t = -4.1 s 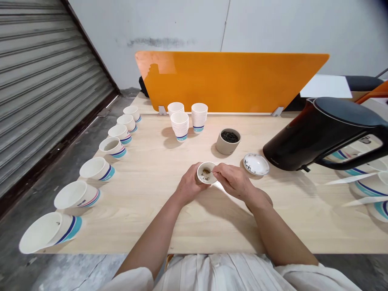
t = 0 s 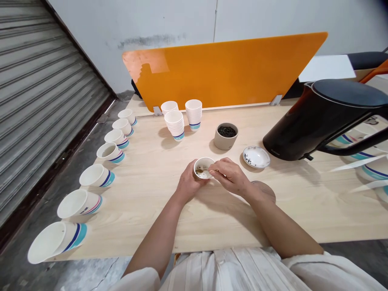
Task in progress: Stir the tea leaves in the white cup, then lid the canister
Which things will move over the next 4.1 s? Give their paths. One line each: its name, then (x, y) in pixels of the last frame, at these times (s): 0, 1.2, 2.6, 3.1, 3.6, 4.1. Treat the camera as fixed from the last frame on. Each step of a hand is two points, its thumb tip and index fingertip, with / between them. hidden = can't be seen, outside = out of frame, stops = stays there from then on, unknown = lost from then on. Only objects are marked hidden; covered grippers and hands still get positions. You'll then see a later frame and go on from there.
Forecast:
small metal spoon: (205, 171) (205, 167) (205, 168) (205, 177) (202, 177) (198, 175)
right hand: (211, 172)/(209, 174) (211, 170)/(210, 172) (212, 172)/(210, 173) (210, 176)/(208, 177) (205, 173)/(205, 175) (202, 167)/(203, 172)

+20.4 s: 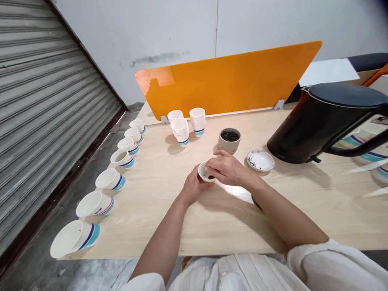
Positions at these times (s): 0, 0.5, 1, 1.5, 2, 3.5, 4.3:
small metal spoon: (210, 175) (210, 175) (208, 175) (207, 169) stops
right hand: (207, 168)/(209, 173) (207, 168)/(210, 173) (207, 167)/(209, 172) (208, 166)/(210, 170) (210, 163)/(211, 168) (212, 162)/(212, 166) (207, 165)/(207, 168)

